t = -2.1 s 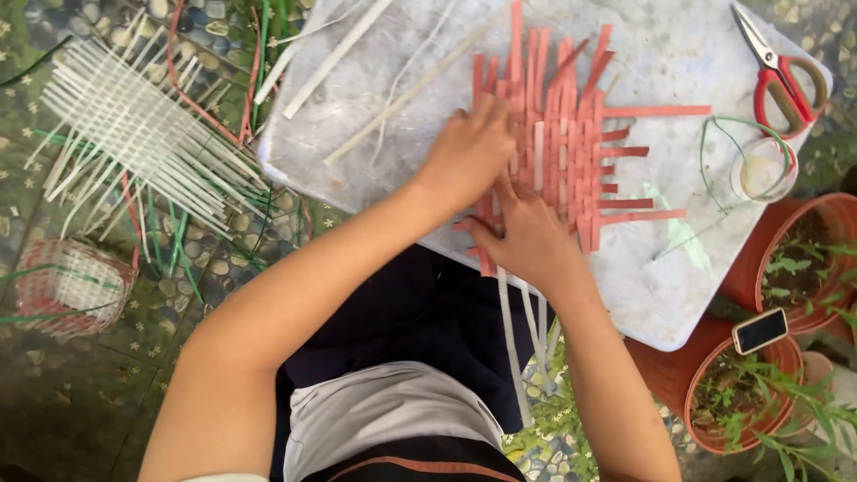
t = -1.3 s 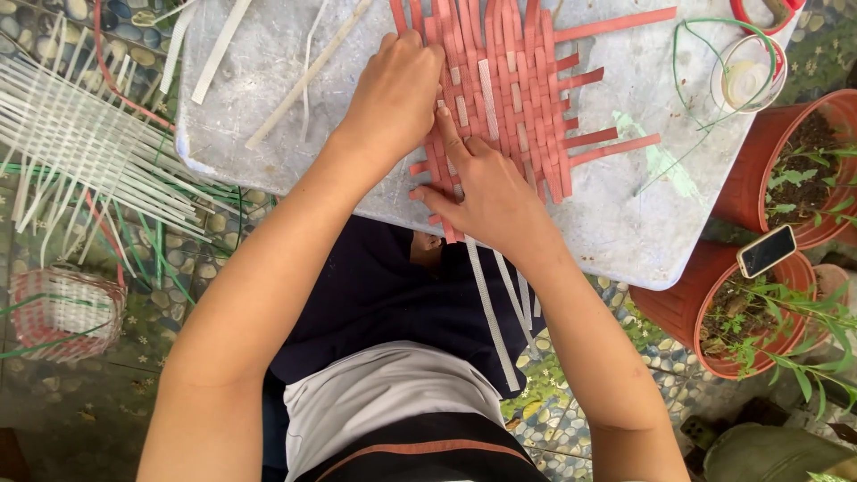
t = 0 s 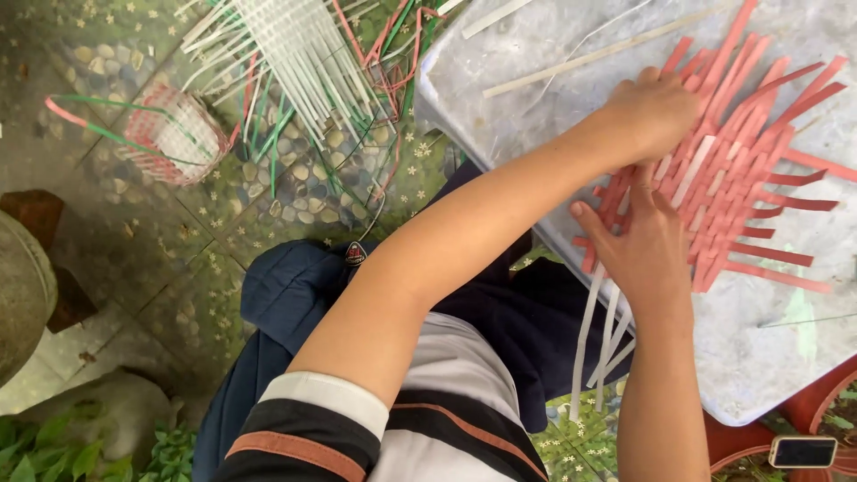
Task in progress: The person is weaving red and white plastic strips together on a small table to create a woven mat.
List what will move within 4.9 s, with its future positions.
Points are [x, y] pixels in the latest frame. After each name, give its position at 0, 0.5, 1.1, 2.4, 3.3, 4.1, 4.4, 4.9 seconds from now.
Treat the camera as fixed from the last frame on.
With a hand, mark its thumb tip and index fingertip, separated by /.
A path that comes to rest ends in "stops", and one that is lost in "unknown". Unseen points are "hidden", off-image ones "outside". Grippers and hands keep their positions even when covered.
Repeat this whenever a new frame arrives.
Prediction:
left hand: [636, 135]/[661, 141] [643, 138]/[661, 142] [635, 124]/[665, 119] [655, 125]/[691, 87] [656, 127]/[694, 90] [586, 250]/[620, 248] [588, 207]/[610, 194] [593, 179]/[614, 150]
right hand: [577, 205]/[646, 144] [577, 207]/[649, 152] [586, 204]/[654, 155] [590, 198]/[663, 149] [588, 210]/[666, 155] [602, 324]/[581, 324] [564, 299]/[548, 308] [744, 295]/[763, 270]

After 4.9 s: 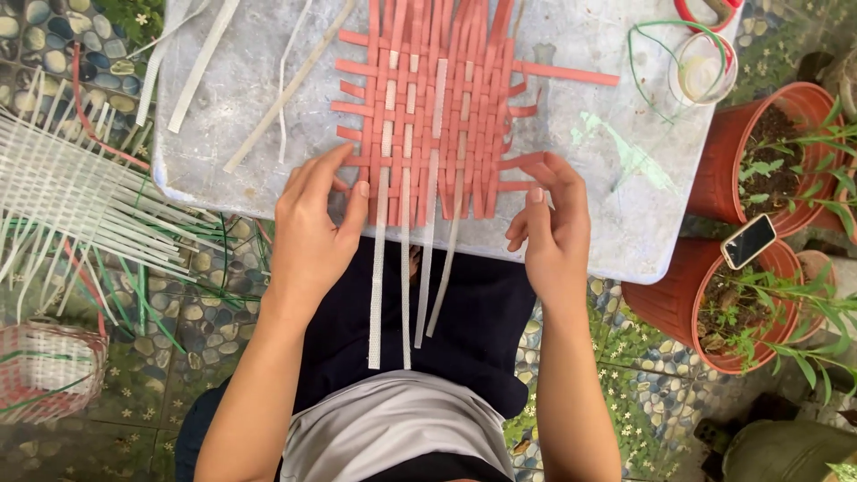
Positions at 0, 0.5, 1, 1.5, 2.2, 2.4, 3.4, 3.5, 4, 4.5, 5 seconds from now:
left hand: [358, 185]/[353, 151] [362, 169]/[357, 134] [363, 169]/[359, 131] [364, 146]/[360, 125] [362, 132]/[380, 64] [359, 150]/[384, 74] [354, 186]/[378, 95] [355, 186]/[375, 103] [355, 193]/[375, 104] [352, 191]/[377, 99] [344, 192]/[378, 100]
right hand: [543, 194]/[546, 161] [524, 174]/[507, 147] [517, 179]/[506, 148] [482, 234]/[461, 221] [415, 132]/[429, 79] [417, 134]/[428, 78] [433, 143]/[432, 83] [446, 155]/[432, 102] [513, 199]/[516, 178] [507, 197]/[527, 213] [499, 189]/[514, 213]

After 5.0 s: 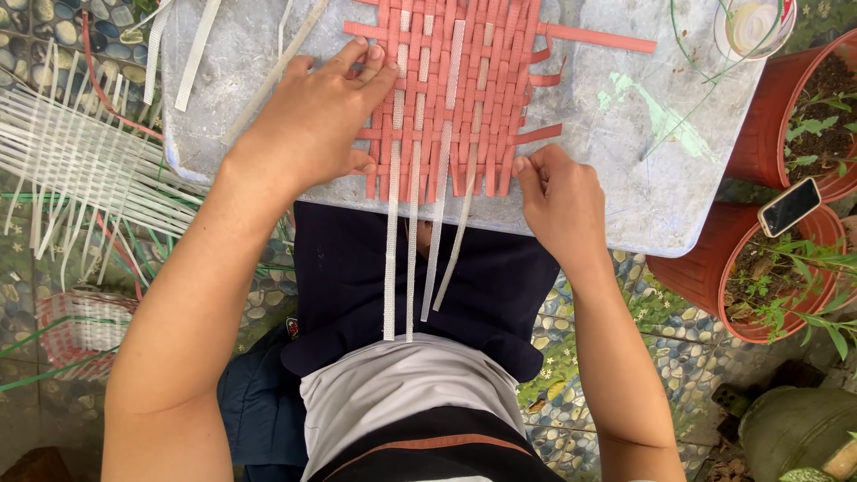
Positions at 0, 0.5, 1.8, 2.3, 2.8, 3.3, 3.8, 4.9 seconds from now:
red and white woven mat: [454, 84] [456, 86] [454, 80] [451, 84] [450, 80] [449, 75] [451, 72] [476, 76]
left hand: [360, 169]/[392, 68] [353, 162]/[395, 65] [382, 168]/[395, 72] [383, 169]/[396, 73] [378, 144]/[398, 73] [385, 146]/[401, 78] [377, 148]/[400, 76] [409, 168]/[423, 80]
right hand: [522, 162]/[537, 188] [533, 165]/[544, 190] [529, 171]/[530, 167] [526, 169]/[521, 151] [518, 166]/[528, 153] [526, 166]/[523, 135] [523, 170]/[528, 147] [555, 148]/[542, 146]

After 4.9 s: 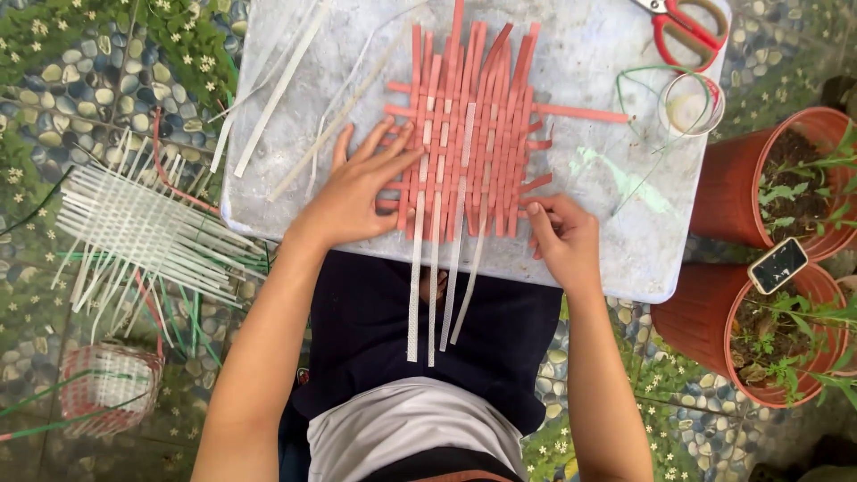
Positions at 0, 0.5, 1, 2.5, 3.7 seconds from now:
red and white woven mat: [466, 150] [472, 143] [472, 144] [487, 144] [505, 135]
left hand: [414, 221]/[426, 153] [415, 223]/[424, 158] [410, 217]/[419, 167] [423, 198]/[427, 157] [611, 282]/[614, 283]
right hand: [534, 205]/[524, 203] [550, 206]/[541, 196] [552, 207]/[540, 203] [551, 210]/[547, 201] [627, 254]/[631, 240]

